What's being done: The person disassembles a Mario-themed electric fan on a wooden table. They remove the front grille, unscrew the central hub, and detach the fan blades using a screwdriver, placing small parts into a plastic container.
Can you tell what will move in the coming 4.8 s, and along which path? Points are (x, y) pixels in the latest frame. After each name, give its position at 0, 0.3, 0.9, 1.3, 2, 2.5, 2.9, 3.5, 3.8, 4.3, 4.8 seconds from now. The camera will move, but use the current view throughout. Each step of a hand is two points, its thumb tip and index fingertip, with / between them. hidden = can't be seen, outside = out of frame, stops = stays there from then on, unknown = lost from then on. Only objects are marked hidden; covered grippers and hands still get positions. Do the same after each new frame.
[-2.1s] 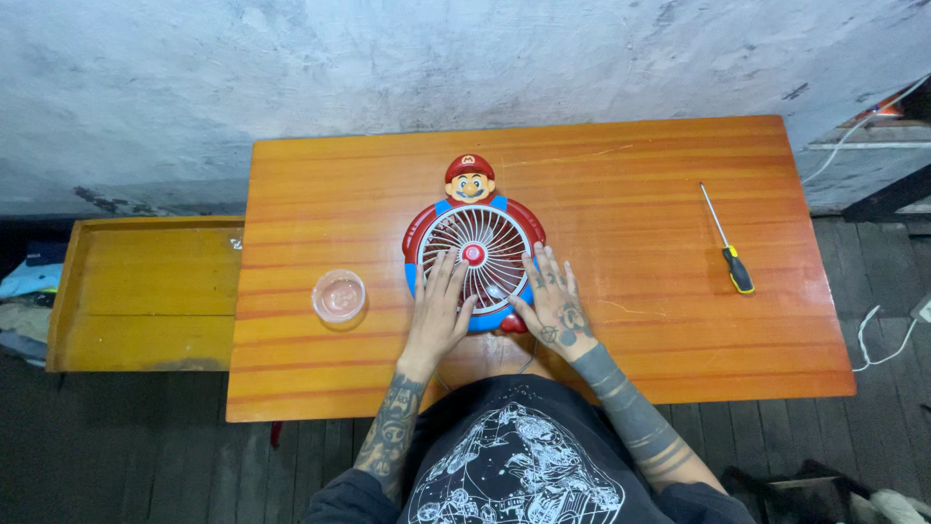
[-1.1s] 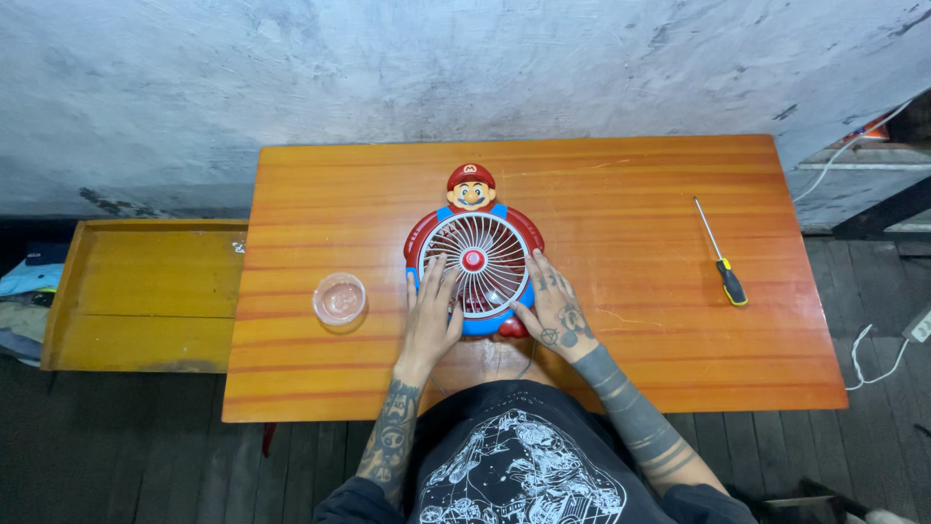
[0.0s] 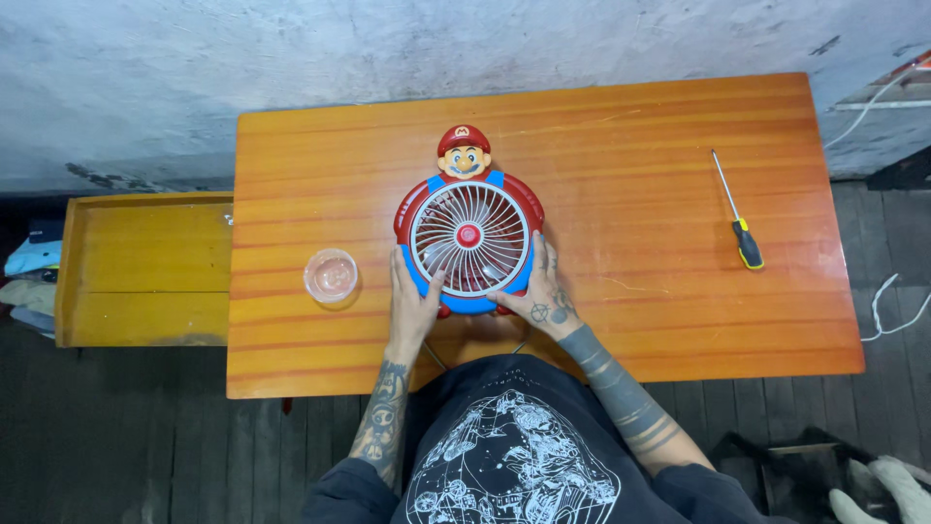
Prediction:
Mario-themed electric fan: (468, 234) (484, 236) (543, 232) (560, 234) (538, 239) stops
round red hub cap: (468, 234) (468, 234) (468, 234) (468, 234) (468, 234) (468, 234) (468, 234) (520, 236) (545, 236) stops
left hand: (440, 272)/(396, 245) (455, 273)/(410, 242) (513, 274)/(470, 239) (522, 271)/(487, 236) (500, 279)/(486, 252) (546, 269)/(529, 212) stops
right hand: (492, 299)/(543, 230) (504, 302)/(554, 233) (563, 299)/(614, 236) (575, 302)/(621, 239) (557, 294)/(598, 244) (532, 246)/(553, 223) (531, 245)/(546, 231) (557, 256)/(532, 243) (523, 244)/(545, 213) (546, 251)/(527, 230) (537, 248)/(533, 226)

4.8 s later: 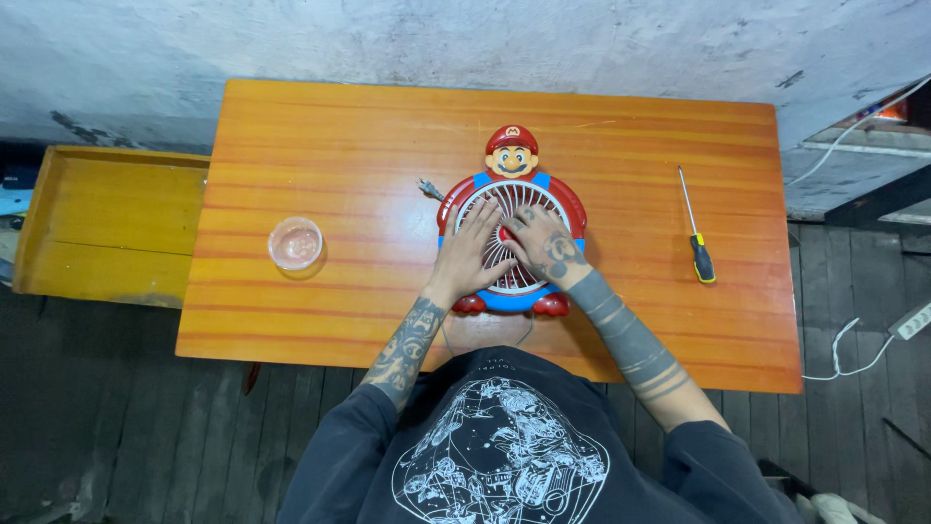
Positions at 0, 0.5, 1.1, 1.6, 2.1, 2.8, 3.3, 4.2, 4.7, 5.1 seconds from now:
right hand: (506, 245)/(505, 224) (495, 243)/(509, 217) (497, 241)/(514, 218) (500, 239)/(519, 213) (509, 241)/(507, 212) (507, 246)/(513, 218) (515, 249)/(501, 227) (502, 245)/(517, 221) (500, 245)/(518, 220) (501, 248)/(524, 216)

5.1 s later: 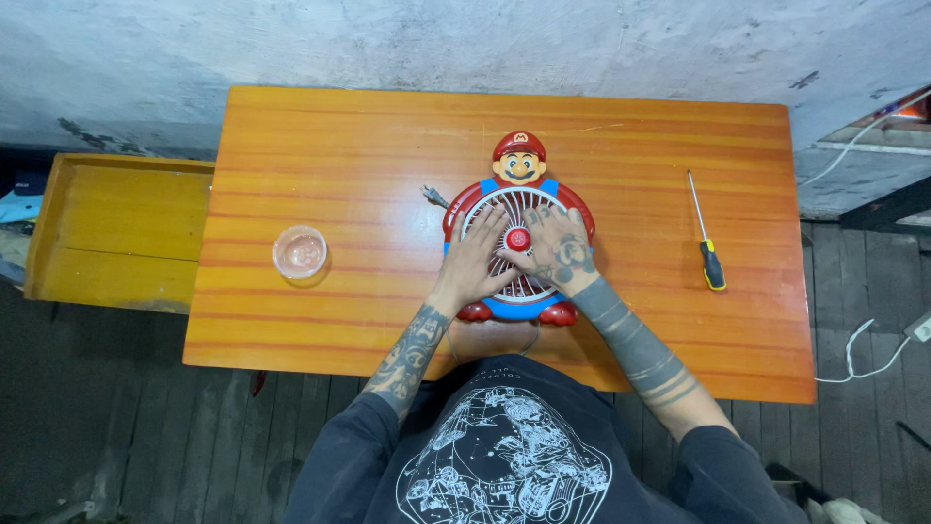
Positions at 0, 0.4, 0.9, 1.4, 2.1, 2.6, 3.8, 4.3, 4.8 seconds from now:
round red hub cap: (518, 239) (517, 245) (518, 243) (544, 220) (454, 242) (303, 249) (259, 231) stops
left hand: (518, 270)/(504, 215) (522, 271)/(506, 216) (517, 271)/(497, 216) (513, 266)/(504, 223) (430, 281)/(423, 248) (283, 281)/(275, 258) (257, 261)/(237, 229) (408, 262)/(412, 226) (661, 306)/(697, 260)
right hand: (506, 255)/(529, 223) (526, 258)/(506, 236) (520, 255)/(511, 228) (542, 233)/(540, 206) (448, 257)/(452, 231) (295, 262)/(294, 240) (272, 237)/(268, 226) (426, 242)/(426, 231) (684, 274)/(693, 262)

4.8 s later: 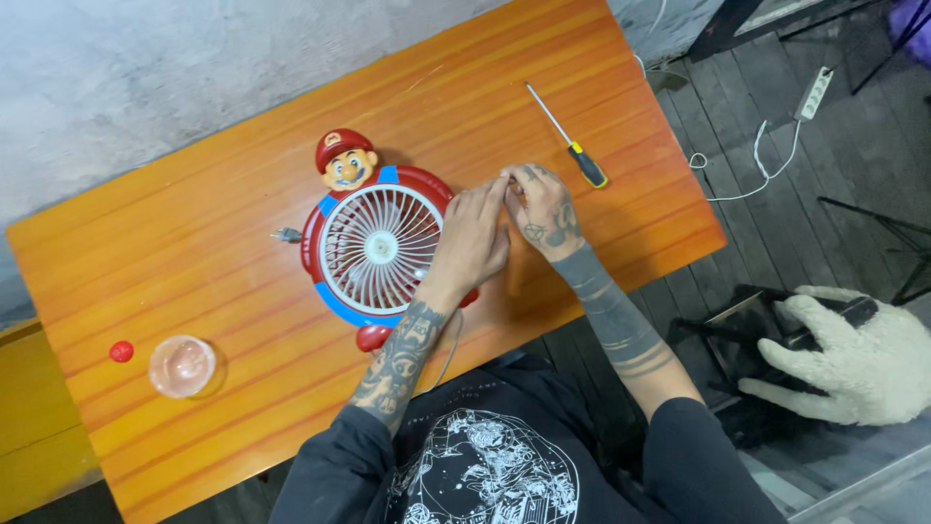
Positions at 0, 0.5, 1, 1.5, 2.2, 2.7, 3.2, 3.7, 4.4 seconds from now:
black and yellow screwdriver: (575, 150) (563, 151) (560, 147) (526, 148) (339, 209) (338, 219) (338, 232) (343, 234) (324, 240)
small white plastic hub piece: (381, 249) (381, 249) (381, 249) (370, 255) (356, 264) stops
left hand: (499, 232)/(500, 173) (545, 209)/(547, 163) (544, 206)/(537, 158) (443, 219)/(432, 164) (352, 286)/(337, 262) stops
right hand: (507, 189)/(506, 173) (568, 165)/(581, 140) (569, 160)/(576, 144) (506, 160)/(527, 125) (292, 231)/(285, 202) (287, 230)/(276, 202) (277, 239)/(280, 221) (276, 236)/(292, 209) (257, 254)/(267, 221)

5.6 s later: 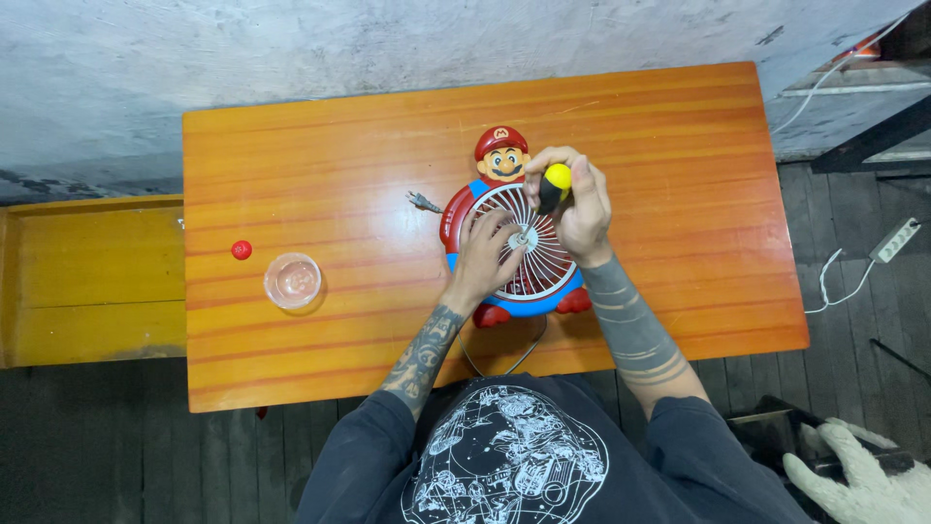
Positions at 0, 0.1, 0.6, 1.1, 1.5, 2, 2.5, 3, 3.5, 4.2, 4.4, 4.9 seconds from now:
black and yellow screwdriver: (548, 199) (549, 201) (564, 200) (566, 200) (565, 199) (574, 203) (568, 204) (574, 193) (569, 194) (613, 196) (631, 189) (509, 202)
small white plastic hub piece: (522, 239) (522, 237) (520, 238) (520, 237) (520, 236) (517, 238) (515, 237) (515, 237) (515, 238) (508, 230) (501, 231) (418, 258)
left hand: (524, 249)/(518, 232) (523, 249)/(519, 232) (521, 248)/(516, 231) (521, 248)/(516, 231) (521, 247)/(517, 230) (518, 247)/(514, 230) (517, 246)/(512, 228) (516, 246)/(511, 228) (517, 248)/(513, 229) (511, 241)/(503, 219) (505, 244)/(496, 222) (424, 267)/(408, 255)
right hand: (585, 154)/(536, 163) (591, 179)/(551, 157) (543, 186)/(547, 158) (547, 175)/(548, 159) (550, 175)/(558, 157) (551, 184)/(555, 162) (558, 179)/(538, 162) (566, 174)/(533, 165) (572, 163)/(529, 144) (630, 177)/(644, 142) (683, 167)/(691, 132) (583, 169)/(585, 135)

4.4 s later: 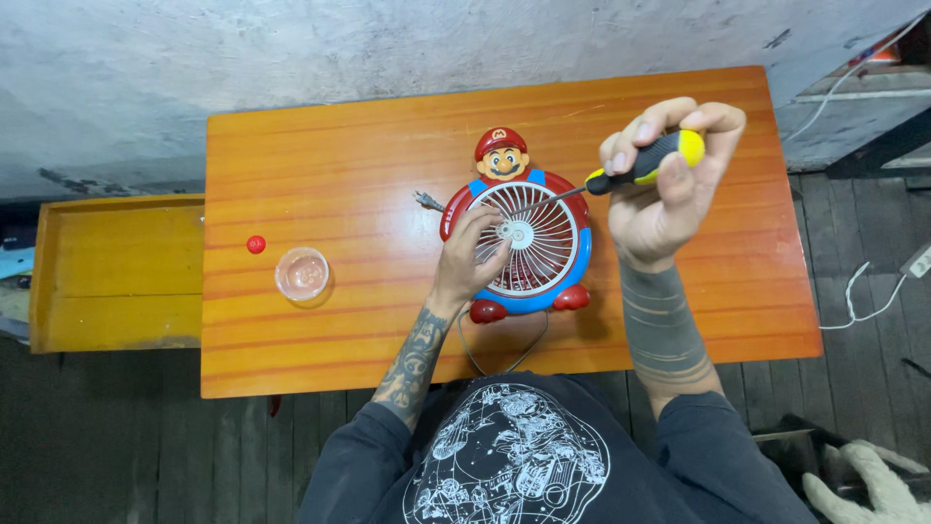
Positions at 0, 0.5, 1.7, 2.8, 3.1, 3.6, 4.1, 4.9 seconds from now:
black and yellow screwdriver: (608, 180) (491, 192) (165, 282) outside stops
small white plastic hub piece: (503, 230) (421, 254) (211, 300) (238, 312) (243, 306) (262, 288) (242, 289) (286, 274)
small metal screw: hidden (420, 255) (202, 300) (207, 310) (219, 305) hidden hidden hidden
left hand: (507, 243)/(498, 221) (426, 263)/(412, 251) (216, 310)/(200, 293) (222, 320)/(204, 302) (233, 315)/(220, 297) (239, 292)/(254, 276) (272, 287)/(292, 279) (278, 303)/(286, 289)
right hand: (674, 166)/(685, 132) (578, 167)/(581, 134) (358, 300)/(365, 293) (269, 306)/(262, 307) (269, 301)/(261, 303) (263, 295)/(269, 283) (245, 299)/(242, 281) (287, 283)/(291, 264)

